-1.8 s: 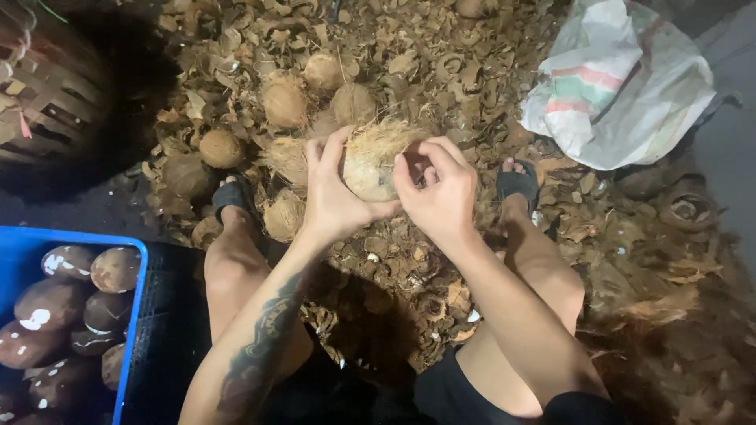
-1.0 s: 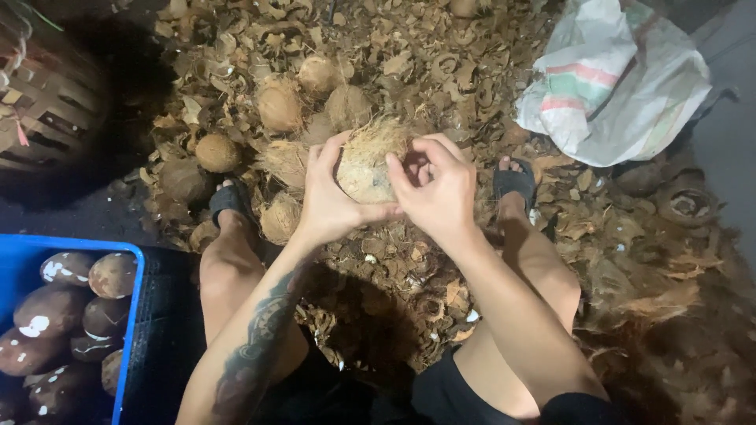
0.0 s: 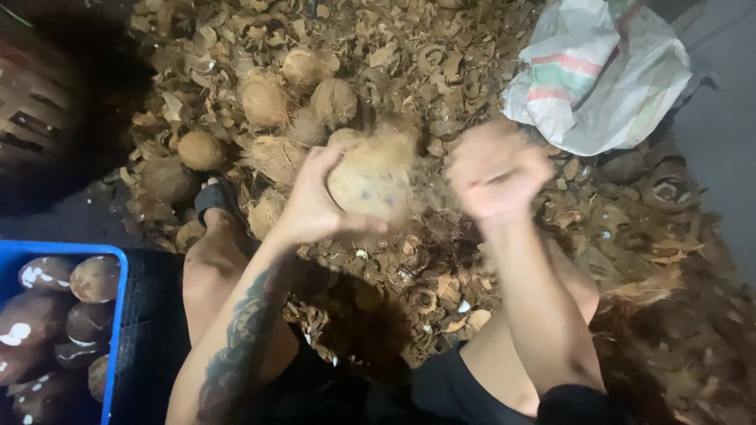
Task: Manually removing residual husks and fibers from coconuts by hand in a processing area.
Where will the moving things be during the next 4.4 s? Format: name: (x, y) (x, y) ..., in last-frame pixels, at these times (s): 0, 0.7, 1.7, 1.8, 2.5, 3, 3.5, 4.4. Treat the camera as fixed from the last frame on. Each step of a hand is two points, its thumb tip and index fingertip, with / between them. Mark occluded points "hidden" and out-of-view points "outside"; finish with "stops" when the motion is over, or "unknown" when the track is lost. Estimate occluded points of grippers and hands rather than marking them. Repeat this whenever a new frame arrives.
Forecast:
light brown fibrous coconut: (370, 181) (344, 160) (341, 165) (343, 172) (340, 153) (327, 152) (320, 152) (319, 154)
left hand: (388, 229)/(364, 141) (375, 176)/(324, 117) (331, 151)/(315, 122) (330, 150)/(313, 132) (348, 158)/(310, 115) (324, 142)/(320, 148) (271, 148)/(300, 131) (268, 158)/(295, 132)
right hand: (507, 148)/(501, 155) (471, 185)/(464, 193) (339, 164)/(358, 110) (342, 173)/(354, 114) (338, 183)/(354, 118) (348, 158)/(347, 161) (404, 109)/(398, 110) (406, 116)/(409, 119)

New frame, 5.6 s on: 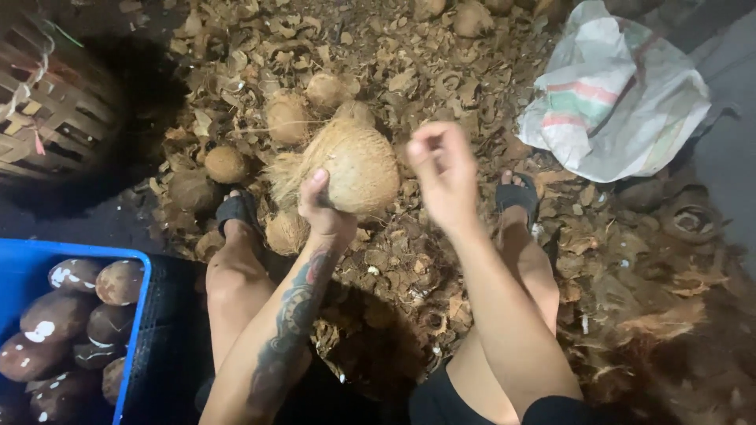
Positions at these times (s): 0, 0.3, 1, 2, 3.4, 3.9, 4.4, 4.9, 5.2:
left hand: (317, 175)/(334, 144) (322, 179)/(339, 149) (297, 171)/(321, 155) (301, 167)/(327, 150) (304, 160)/(331, 150) (301, 160)/(332, 151) (310, 165)/(337, 159) stops
right hand: (416, 137)/(415, 134) (403, 140)/(412, 148) (413, 138)/(408, 142) (382, 155)/(386, 148) (486, 207)/(504, 200) (380, 195)/(401, 193) (384, 189)/(396, 197) (434, 156)/(437, 169) (392, 179)/(391, 175)

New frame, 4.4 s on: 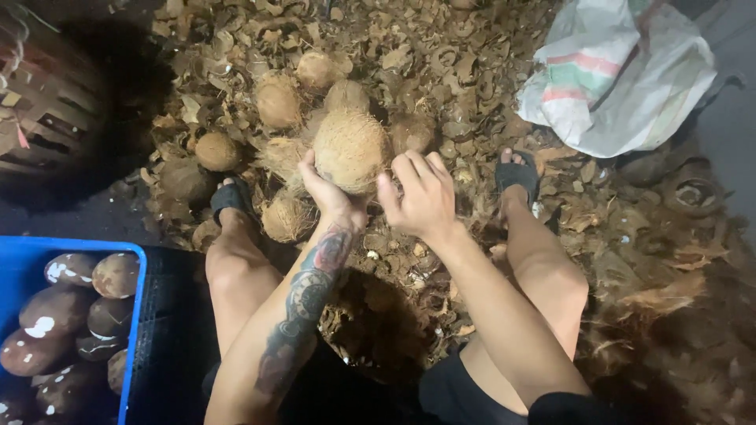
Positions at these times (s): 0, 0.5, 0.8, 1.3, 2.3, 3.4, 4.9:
light brown fibrous coconut: (351, 150) (349, 148) (346, 147) (341, 144) (345, 146) (350, 132) (360, 141)
left hand: (305, 145)/(332, 139) (300, 147)/(329, 137) (301, 144)/(333, 134) (290, 139)/(322, 125) (298, 142)/(326, 131) (305, 117)/(331, 119) (324, 129)/(343, 118)
right hand: (382, 168)/(394, 177) (431, 134)/(435, 147) (389, 158)/(388, 154) (369, 175)/(370, 131) (370, 170)/(367, 167) (361, 155)/(376, 93) (436, 123)/(428, 120)

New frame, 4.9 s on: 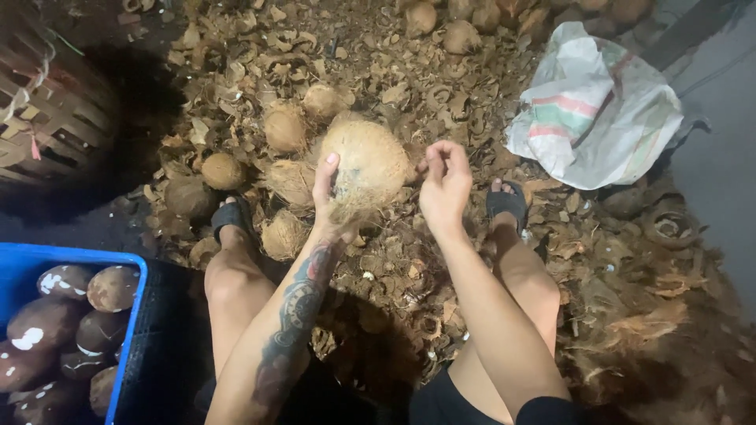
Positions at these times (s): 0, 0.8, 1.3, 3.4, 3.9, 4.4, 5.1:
light brown fibrous coconut: (363, 165) (357, 166) (363, 172) (363, 188) (353, 173) (374, 181) (370, 176)
left hand: (331, 153)/(348, 144) (315, 156)/(346, 137) (318, 163)/(347, 140) (340, 164)/(334, 153) (334, 150)/(328, 154) (364, 173)/(349, 147) (362, 164)/(338, 152)
right hand: (432, 153)/(426, 150) (413, 156)/(412, 147) (428, 154)/(419, 156) (470, 226)/(478, 233) (396, 207)/(391, 146) (413, 180)/(416, 156) (419, 164)/(423, 179)

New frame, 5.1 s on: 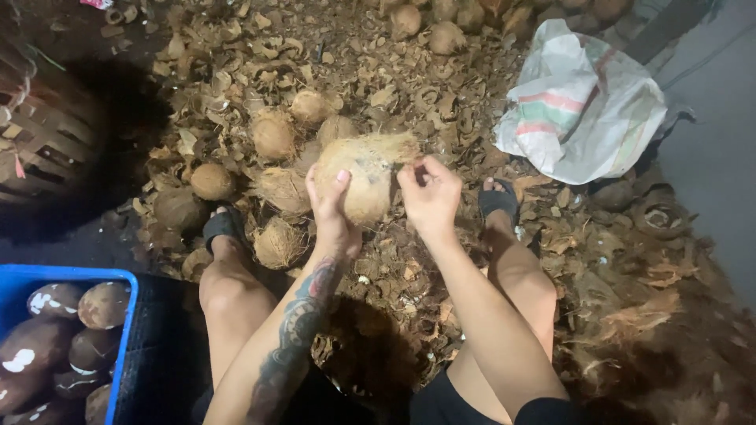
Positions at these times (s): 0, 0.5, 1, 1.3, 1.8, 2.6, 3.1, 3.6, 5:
light brown fibrous coconut: (357, 179) (357, 184) (366, 189) (364, 193) (365, 185) (377, 197) (375, 203) (390, 212) (383, 195)
strip of coconut husk fiber: hidden hidden (404, 154) (417, 159) (395, 143) (429, 135) (397, 139) (439, 131) (429, 120)
left hand: (348, 169)/(325, 157) (337, 164)/(331, 158) (332, 170)/(351, 163) (316, 173)/(348, 168) (361, 180)/(347, 154) (395, 220)/(366, 153) (382, 213)/(365, 162) (410, 227)/(386, 165) (352, 168)/(361, 172)
right hand: (406, 166)/(410, 180) (389, 167)/(400, 162) (408, 169)/(409, 172) (417, 170)/(427, 175) (392, 161)/(388, 167) (435, 144)/(426, 145) (389, 170)/(400, 185) (426, 157)/(423, 174) (431, 149)/(419, 155)

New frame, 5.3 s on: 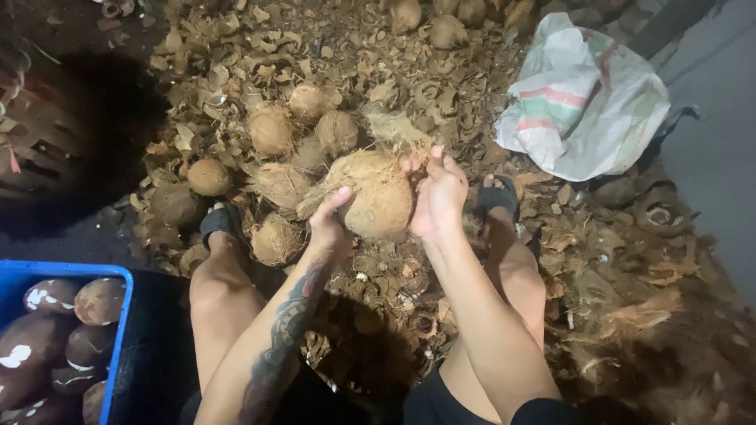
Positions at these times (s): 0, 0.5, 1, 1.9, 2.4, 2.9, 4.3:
light brown fibrous coconut: (373, 195) (360, 200) (333, 186) (338, 191) (357, 191) (369, 200) (369, 206)
strip of coconut husk fiber: (400, 133) (395, 148) (463, 97) hidden hidden hidden hidden
left hand: (342, 188)/(352, 180) (314, 192)/(340, 171) (278, 176)/(309, 159) (286, 167)/(319, 153) (313, 186)/(324, 168) (329, 194)/(350, 162) (339, 182)/(349, 171)
right hand: (427, 152)/(430, 148) (424, 161)/(432, 154) (461, 150)/(463, 148) (446, 200)/(443, 197) (403, 174)/(393, 161) (451, 140)/(439, 148) (418, 169)/(415, 174)

